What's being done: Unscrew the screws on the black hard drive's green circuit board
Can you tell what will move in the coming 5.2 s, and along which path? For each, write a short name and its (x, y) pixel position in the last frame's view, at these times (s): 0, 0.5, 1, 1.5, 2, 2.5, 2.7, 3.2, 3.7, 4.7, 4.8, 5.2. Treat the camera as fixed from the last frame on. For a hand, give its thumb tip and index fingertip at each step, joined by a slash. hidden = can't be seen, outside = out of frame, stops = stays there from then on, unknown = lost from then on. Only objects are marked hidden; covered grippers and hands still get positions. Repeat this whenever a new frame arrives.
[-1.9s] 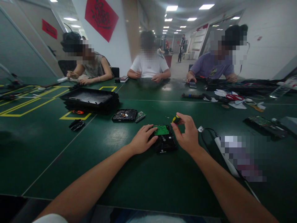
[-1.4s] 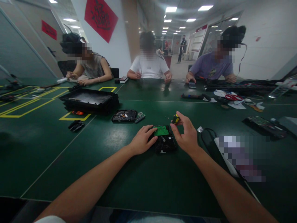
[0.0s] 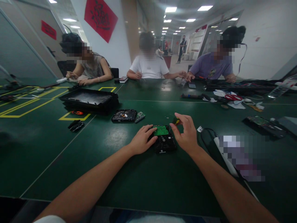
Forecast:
yellow and black screwdriver: (177, 121) (175, 120) (176, 119) (175, 119) (179, 121) (178, 119) (178, 119) (178, 119) (176, 117) (176, 116) (178, 115) (179, 118)
left hand: (156, 137)/(158, 128) (156, 137)/(158, 127) (157, 137)/(158, 127) (157, 137)/(158, 128) (157, 137)/(157, 126) (158, 138)/(158, 126) (158, 139)/(158, 127) (164, 151)/(164, 133) (166, 153)/(165, 134) (167, 151)/(166, 133) stops
right hand: (173, 124)/(175, 112) (174, 124)/(176, 112) (175, 124)/(176, 111) (175, 125)/(176, 112) (174, 124)/(176, 112) (174, 124)/(178, 112) (174, 124)/(178, 112) (174, 124)/(177, 112) (175, 119)/(174, 112) (177, 111)/(177, 109) (178, 112)/(178, 110) (179, 116)/(180, 112)

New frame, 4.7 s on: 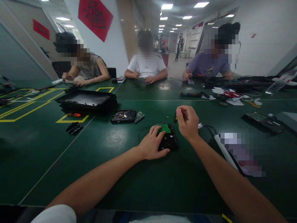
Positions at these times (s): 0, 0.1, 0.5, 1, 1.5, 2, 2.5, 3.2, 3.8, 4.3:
right hand: (178, 111)/(177, 109) (179, 112)/(179, 109) (180, 116)/(180, 112) (177, 115)/(177, 111) (177, 119)/(179, 111) (176, 121)/(179, 111) (176, 122)/(179, 110) (175, 123)/(179, 110) (176, 121)/(183, 109) (176, 122)/(181, 110)

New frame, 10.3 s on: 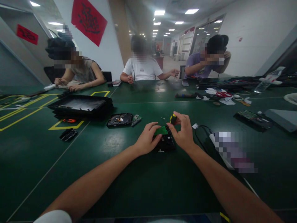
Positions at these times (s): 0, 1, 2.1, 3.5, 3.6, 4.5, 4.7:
yellow and black screwdriver: (173, 119) (167, 120) (165, 116) (158, 112) stops
black hard drive with green circuit board: (163, 138) (162, 138) (162, 133) stops
left hand: (160, 135)/(162, 127) (170, 114)/(174, 113) (167, 113)/(170, 112) (160, 106)/(162, 109) (161, 107)/(162, 109) stops
right hand: (170, 124)/(174, 112) (157, 141)/(168, 124) (162, 143)/(170, 121) (172, 129)/(172, 122) (175, 128)/(172, 122) (177, 126)/(172, 119) (174, 125)/(172, 119)

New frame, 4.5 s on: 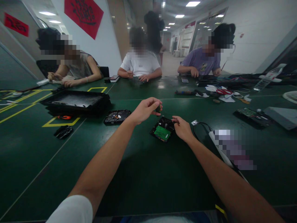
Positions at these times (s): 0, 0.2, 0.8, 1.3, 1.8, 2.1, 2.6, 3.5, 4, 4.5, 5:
left hand: (162, 101)/(162, 104) (163, 102)/(163, 104) (168, 109)/(161, 107) (168, 109)/(162, 107) (162, 101)/(165, 106) (166, 105)/(162, 108) (168, 109)/(165, 108) (167, 105)/(163, 107) (167, 105)/(165, 108) (164, 103)/(166, 108) (168, 107)/(166, 107)
right hand: (176, 123)/(172, 116) (174, 122)/(171, 116) (164, 129)/(173, 118) stops

